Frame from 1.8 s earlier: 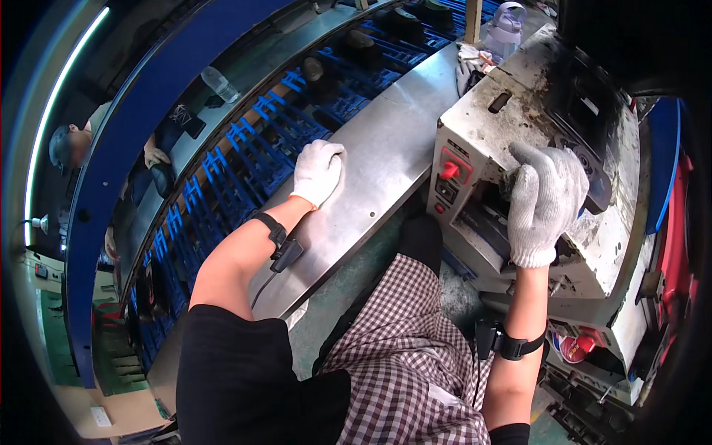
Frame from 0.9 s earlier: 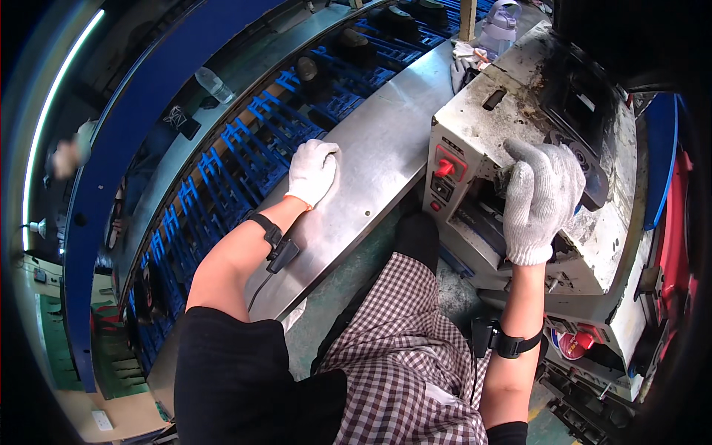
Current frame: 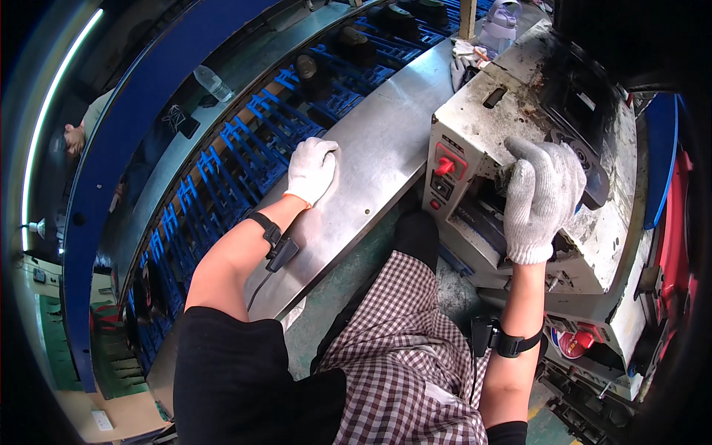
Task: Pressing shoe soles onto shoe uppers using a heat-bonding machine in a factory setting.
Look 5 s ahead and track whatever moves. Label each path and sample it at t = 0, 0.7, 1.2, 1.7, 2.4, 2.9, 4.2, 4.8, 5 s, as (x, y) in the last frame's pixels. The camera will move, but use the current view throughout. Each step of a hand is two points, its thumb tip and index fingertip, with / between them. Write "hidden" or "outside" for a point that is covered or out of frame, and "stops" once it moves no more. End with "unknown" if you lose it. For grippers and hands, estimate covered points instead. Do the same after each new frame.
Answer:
black leather shoe on a last: (310, 75) (310, 75) (310, 75) (310, 75) (310, 75) (310, 75) (298, 68) (323, 122) (357, 142)
right hand: (519, 159)/(517, 144) (519, 158)/(515, 143) (514, 161)/(515, 146) (514, 162)/(512, 147) (513, 161)/(512, 148) (508, 162)/(514, 146) (522, 175)/(520, 161) (523, 176)/(520, 154) (415, 238)/(433, 192)

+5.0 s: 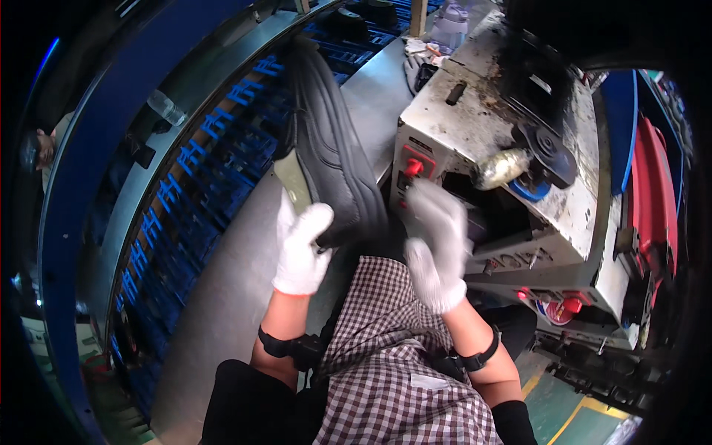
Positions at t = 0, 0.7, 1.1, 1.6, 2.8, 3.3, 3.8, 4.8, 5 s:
black leather shoe on a last: (328, 156) (385, 179) (391, 192) (390, 205) (391, 140) (403, 144) (388, 180) (322, 218) (331, 211)
left hand: (321, 212)/(312, 164) (371, 234)/(360, 181) (375, 223)/(373, 186) (360, 216)/(346, 183) (414, 87)/(397, 95) (413, 92)/(402, 95) (395, 127)/(382, 141) (279, 205)/(310, 190) (281, 195)/(308, 181)
right hand: (402, 244)/(413, 197) (416, 221)/(408, 183) (425, 213)/(413, 184) (420, 193)/(378, 220) (459, 134)/(391, 152) (444, 149)/(407, 173) (413, 201)/(409, 221) (369, 259)/(354, 196) (385, 259)/(364, 193)

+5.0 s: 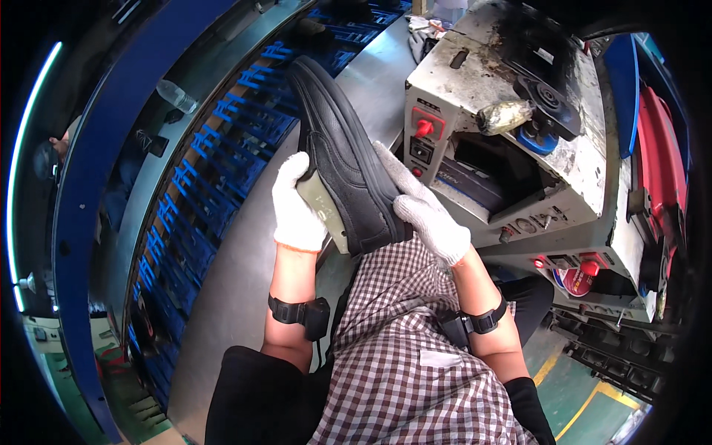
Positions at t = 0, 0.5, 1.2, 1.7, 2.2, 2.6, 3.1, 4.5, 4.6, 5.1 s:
black leather shoe on a last: (343, 165) (356, 169) (393, 159) (390, 168) (371, 177) (357, 173) (324, 151) (273, 73) stops
black leather shoe on a last: (315, 33) (315, 33) (315, 33) (315, 33) (315, 33) (315, 33) (315, 33) (313, 42) (320, 50) (367, 125)
left hand: (293, 157)/(320, 144) (316, 159)/(332, 148) (300, 116)/(357, 102) (308, 125)/(352, 115) (322, 171)/(361, 163) (328, 182)/(348, 164) (288, 138)/(319, 119) (296, 56)/(312, 53) (298, 80)/(317, 69) (341, 186)/(351, 142)
right hand: (397, 210)/(374, 149) (400, 185)/(389, 152) (421, 194)/(380, 195) (419, 197)/(376, 194) (414, 188)/(395, 162) (400, 181)/(385, 156) (417, 181)/(398, 171) (424, 192)/(414, 190) (421, 171)/(407, 166) (412, 159)/(397, 134)

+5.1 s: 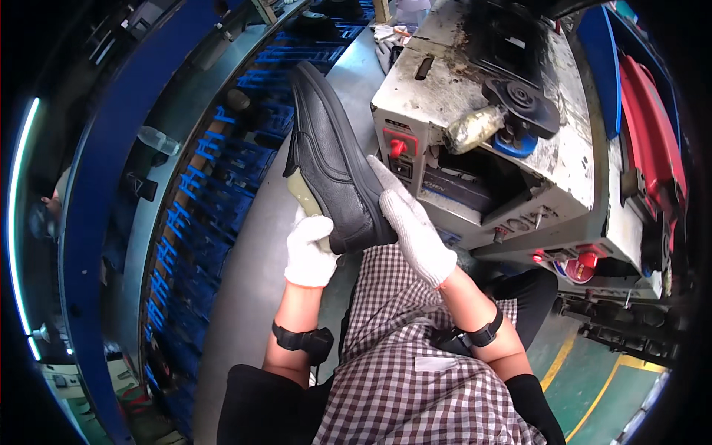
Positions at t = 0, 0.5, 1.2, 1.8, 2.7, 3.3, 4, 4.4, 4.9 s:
black leather shoe on a last: (334, 165) (339, 180) (361, 213) (356, 208) (358, 213) (354, 203) (355, 193) (346, 183) (332, 180)
left hand: (321, 224)/(326, 176) (340, 253)/(322, 186) (267, 184)/(318, 153) (272, 180)/(312, 159) (262, 197)/(300, 164) (274, 192)/(334, 179) (334, 214)/(349, 191) (314, 210)/(341, 184) (307, 215)/(328, 181)
right hand: (384, 191)/(369, 163) (395, 210)/(375, 175) (401, 216)/(352, 221) (404, 216)/(352, 220) (403, 222)/(352, 233) (402, 228)/(378, 185) (386, 225)/(386, 179) (377, 204)/(376, 168) (369, 226)/(369, 181)

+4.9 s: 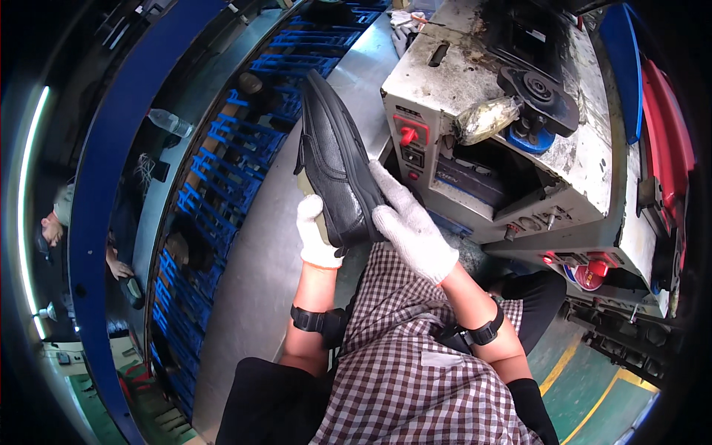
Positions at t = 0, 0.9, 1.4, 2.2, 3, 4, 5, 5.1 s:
black leather shoe on a last: (337, 165) (329, 171) (331, 174) (218, 207) (158, 284) (147, 274) (145, 254) (143, 259)
left hand: (313, 199)/(336, 166) (311, 211)/(326, 170) (313, 204)/(330, 170) (211, 225)/(236, 175) (150, 296)/(153, 277) (146, 281)/(157, 285) (127, 262)/(129, 246) (125, 262)/(128, 245)
right hand: (374, 213)/(376, 167) (373, 212)/(372, 171) (385, 198)/(374, 172) (429, 190)/(412, 176) (427, 185)/(406, 178) (418, 188)/(404, 185) (429, 187)/(422, 183) (429, 188)/(424, 183)

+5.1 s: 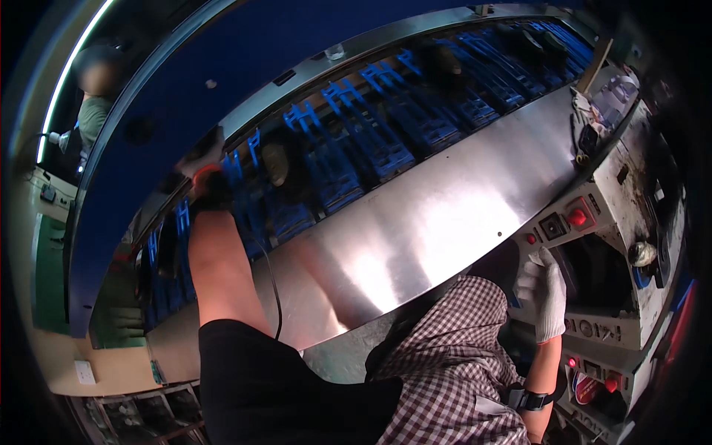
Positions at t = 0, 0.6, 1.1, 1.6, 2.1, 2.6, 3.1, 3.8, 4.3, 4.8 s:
black leather shoe on a last: (201, 147) (154, 189) stops
black leather shoe on a last: (280, 167) (280, 167) (280, 167) (280, 167) (280, 167) (288, 154) (463, 173) (606, 277) (585, 290) (588, 290)
left hand: (174, 138)/(188, 121) (425, 111)/(409, 91) (490, 179)/(490, 152) (494, 176)/(494, 160) (429, 157)/(423, 130) (291, 159)/(285, 154) (407, 213)/(422, 180) (566, 297)/(569, 248) (542, 208)/(551, 205) (549, 217)/(555, 206)
right hand: (553, 261)/(540, 251) (557, 270)/(543, 258) (521, 310)/(515, 311) (502, 325)/(493, 327) (506, 325)/(497, 327) (509, 333)/(499, 335) (571, 296)/(557, 254) (597, 294)/(579, 252) (572, 302)/(557, 290) (558, 313)/(550, 270)

